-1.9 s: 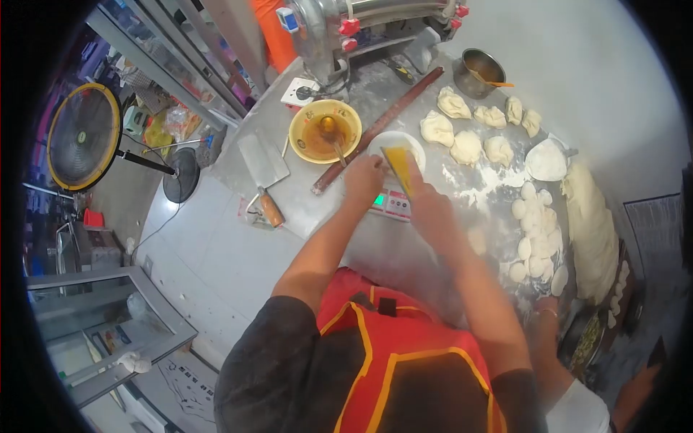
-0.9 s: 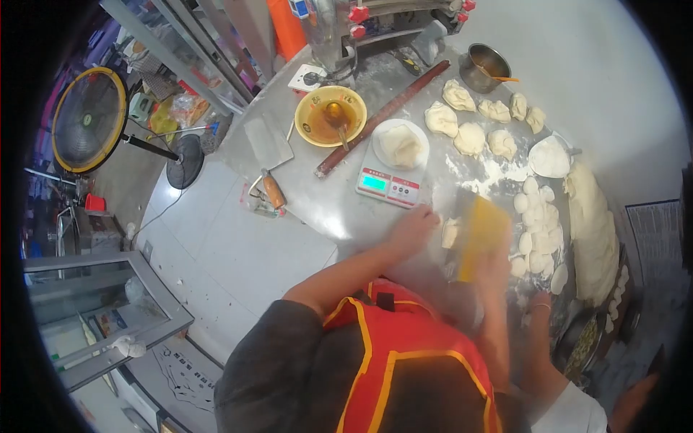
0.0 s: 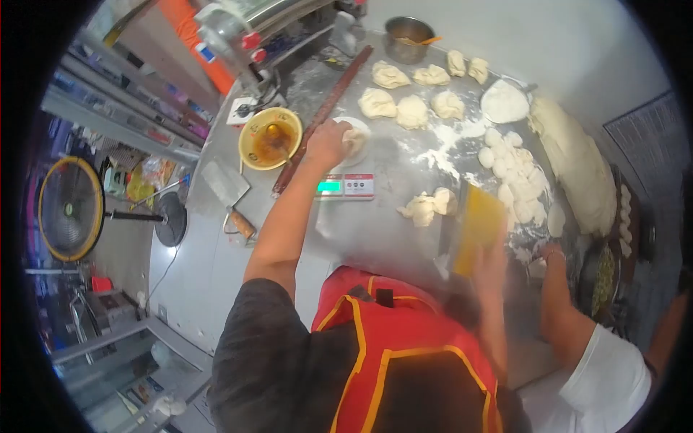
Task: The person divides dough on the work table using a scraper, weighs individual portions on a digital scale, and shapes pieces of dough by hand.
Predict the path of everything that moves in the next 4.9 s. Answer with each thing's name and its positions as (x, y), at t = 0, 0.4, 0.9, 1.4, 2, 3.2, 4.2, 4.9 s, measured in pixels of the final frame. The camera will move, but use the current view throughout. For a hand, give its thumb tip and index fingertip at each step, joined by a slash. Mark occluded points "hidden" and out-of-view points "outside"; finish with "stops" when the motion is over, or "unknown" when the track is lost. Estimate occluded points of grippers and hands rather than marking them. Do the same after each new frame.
yellow dough scraper: (474, 229) (488, 237) (488, 237) (475, 206) (461, 232) (438, 218) (425, 199) (578, 128)
round dough portion: (353, 142) (383, 139) (429, 157) (439, 164) stops
lumpy dough portion: (428, 206) (428, 206) (428, 206) (439, 205) (382, 144) (375, 143) (345, 152) (336, 154)
left hand: (347, 144)/(349, 128) (372, 137)/(376, 126) (425, 154)/(432, 137) (427, 225)/(421, 195) (380, 149)/(375, 126) (333, 152)/(333, 153) (338, 147)/(321, 131) (483, 131)/(482, 120)
right hand: (482, 245)/(508, 214) (493, 250)/(521, 223) (493, 246)/(519, 220) (476, 231)/(491, 199) (472, 242)/(491, 212) (450, 225)/(462, 191) (435, 213)/(449, 180) (586, 141)/(593, 125)

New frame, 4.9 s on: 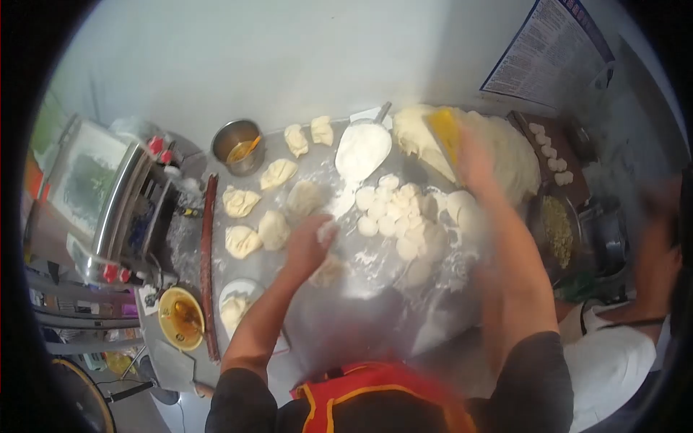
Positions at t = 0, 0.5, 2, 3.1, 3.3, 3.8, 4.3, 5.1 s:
yellow dough scraper: (444, 141) (431, 140) (373, 238) (359, 354) (361, 356) (353, 354) (235, 356) (287, 364)
lumpy dough portion: (233, 311) (233, 311) (241, 309) (237, 317) (244, 316) (236, 314) (233, 318) (228, 325)
left hand: (334, 232)/(328, 219) (412, 160)/(405, 152) (225, 316)/(219, 309) (240, 330)/(215, 303) (249, 326)/(225, 300) (239, 322)/(214, 311) (235, 330)/(228, 325) (225, 354)/(225, 351)
right hand: (460, 149)/(461, 125) (446, 146)/(437, 123) (392, 255)/(404, 204) (379, 354)/(364, 328) (381, 356)/(370, 332) (370, 355)/(363, 330) (266, 364)/(237, 344) (311, 370)/(283, 346)

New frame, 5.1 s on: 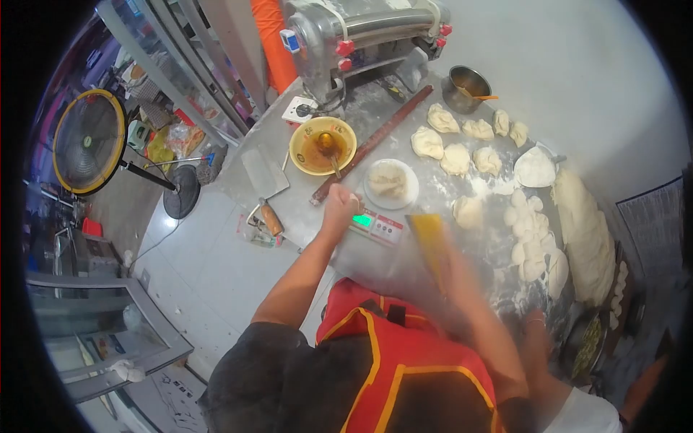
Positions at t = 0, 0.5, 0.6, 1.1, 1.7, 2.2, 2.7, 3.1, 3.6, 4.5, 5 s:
yellow dough scraper: (429, 244) (474, 286) (478, 290) (501, 286) (497, 206) (503, 202) (503, 231) (488, 259) (496, 253) (599, 222) (584, 192)
lumpy dough portion: (387, 180) (397, 179) (399, 171) (447, 250) (445, 245) (445, 245) (445, 244) (446, 248) stops
left hand: (354, 199)/(355, 197) (390, 190)/(387, 160) (397, 175)/(389, 160) (442, 256)/(442, 236) (436, 236)/(432, 230) (433, 239)/(431, 234) (433, 247)/(431, 232) (438, 255)/(439, 227) (439, 256)/(438, 241) (544, 214)/(547, 212) (567, 198)/(567, 180)
right hand: (442, 264)/(445, 225) (482, 297)/(503, 272) (485, 301)/(506, 277) (507, 298)/(530, 280) (506, 214)/(519, 197) (512, 209)/(523, 203) (514, 240)/(523, 231) (503, 268)/(514, 247) (504, 264)/(519, 245) (597, 231)/(607, 228) (581, 205)/(594, 193)

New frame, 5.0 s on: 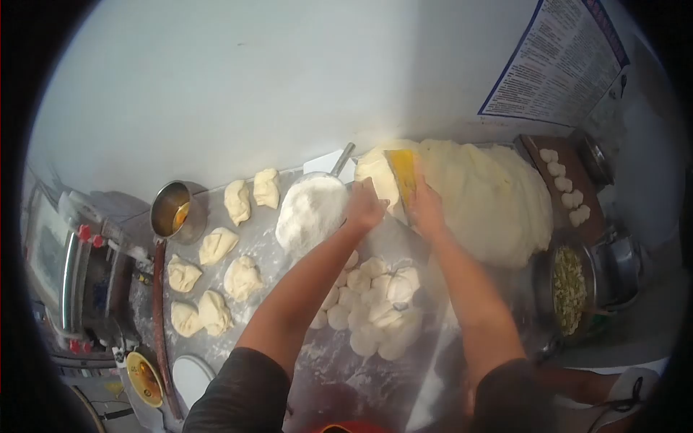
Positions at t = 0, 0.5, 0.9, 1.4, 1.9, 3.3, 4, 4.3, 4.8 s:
yellow dough scraper: (401, 175) (376, 153) (390, 193) (375, 242) hidden outside outside outside (328, 429)
long strip of dough: (376, 173) (374, 196) (370, 198) (380, 191) (391, 177) (327, 403) (332, 419) (339, 384) (328, 400)
left hand: (386, 202)/(368, 178) (376, 176)/(370, 174) (383, 225)/(377, 214) (385, 183)/(372, 172) (396, 181)/(389, 173) (344, 406)/(336, 394) outside/(356, 421) (341, 369)/(341, 359) (328, 411)/(312, 390)
right hand: (412, 195)/(418, 160) (387, 167)/(379, 132) (405, 215)/(395, 179) (394, 265)/(369, 240) (378, 215)/(375, 202) outside outside outside outside/(338, 428)

